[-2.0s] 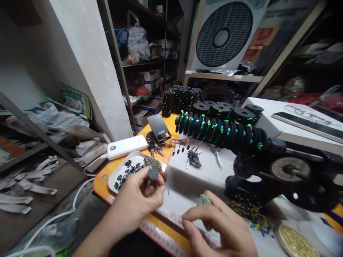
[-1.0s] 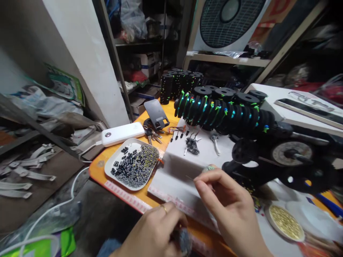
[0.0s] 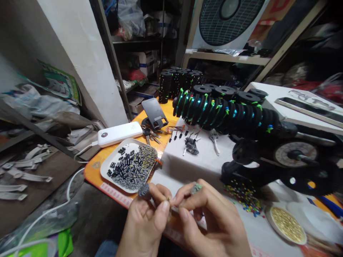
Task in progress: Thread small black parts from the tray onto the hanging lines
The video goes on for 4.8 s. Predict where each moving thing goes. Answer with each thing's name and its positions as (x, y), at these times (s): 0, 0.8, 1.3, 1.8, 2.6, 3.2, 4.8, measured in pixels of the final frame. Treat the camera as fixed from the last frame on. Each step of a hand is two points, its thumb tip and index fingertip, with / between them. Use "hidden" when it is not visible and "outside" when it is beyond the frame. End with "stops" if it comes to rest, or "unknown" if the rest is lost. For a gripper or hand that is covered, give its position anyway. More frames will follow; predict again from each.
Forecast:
gray bunch of line stoppers: (144, 191) (125, 210) (125, 206) (124, 202) (164, 201) (157, 198) hidden
pale green bunch of line stoppers: (196, 189) (192, 186) (218, 138) (184, 202) (192, 181) (192, 184) (191, 185)
left hand: (169, 198)/(160, 209) (156, 202)/(156, 213) unknown
right hand: (182, 207)/(183, 219) (175, 215)/(169, 219) (199, 154)/(190, 151) (176, 220)/(165, 216) (177, 196)/(173, 207) (179, 201)/(172, 211) (179, 205)/(172, 216)

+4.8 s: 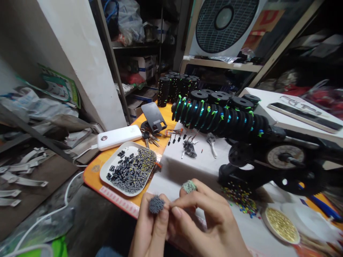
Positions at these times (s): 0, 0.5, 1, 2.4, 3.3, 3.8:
gray bunch of line stoppers: hidden (152, 198) (94, 210) (161, 207) (135, 201) (120, 191)
pale green bunch of line stoppers: (189, 187) (190, 192) (194, 192) (199, 178) (194, 188) (203, 177)
orange bunch of line stoppers: (159, 166) (159, 166) (159, 166) (175, 192) (148, 193) (134, 177)
right hand: (178, 207)/(172, 218) (172, 214)/(164, 204) (185, 208)/(178, 211) (185, 190)/(179, 195) (179, 205)/(169, 205) (191, 194)/(186, 201)

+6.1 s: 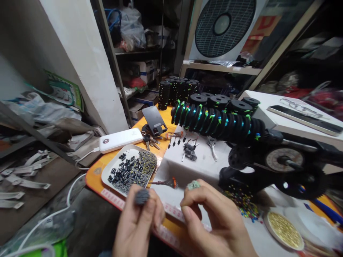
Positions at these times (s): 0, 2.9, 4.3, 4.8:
gray bunch of line stoppers: (141, 197) hidden (149, 189) (150, 190)
pale green bunch of line stoppers: (193, 186) (195, 192) (193, 197) (193, 195)
left hand: (149, 196)/(150, 213) (140, 154)/(139, 150) (163, 207)/(163, 207) (169, 207)/(165, 209)
right hand: (188, 203)/(188, 216) (181, 205)/(173, 211) (180, 218)/(180, 230) (179, 219)/(175, 222)

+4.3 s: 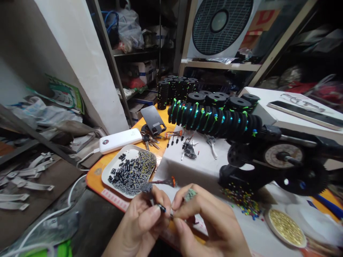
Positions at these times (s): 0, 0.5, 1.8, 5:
gray bunch of line stoppers: (146, 188) (147, 189) (117, 200) hidden
small black tube part: (161, 208) (165, 210) (171, 207) (185, 189)
left hand: (160, 206)/(160, 205) (166, 205)/(162, 207) (149, 190)/(151, 197) unknown
right hand: (178, 216)/(177, 228) (176, 218)/(172, 220) (179, 210)/(172, 209) unknown

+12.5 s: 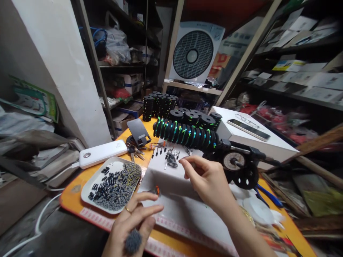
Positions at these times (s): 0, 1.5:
gray bunch of line stoppers: (133, 241) outside
left hand: (153, 215)/(164, 210) (132, 225)/(135, 243)
right hand: (182, 161)/(180, 169) (169, 208)/(158, 208)

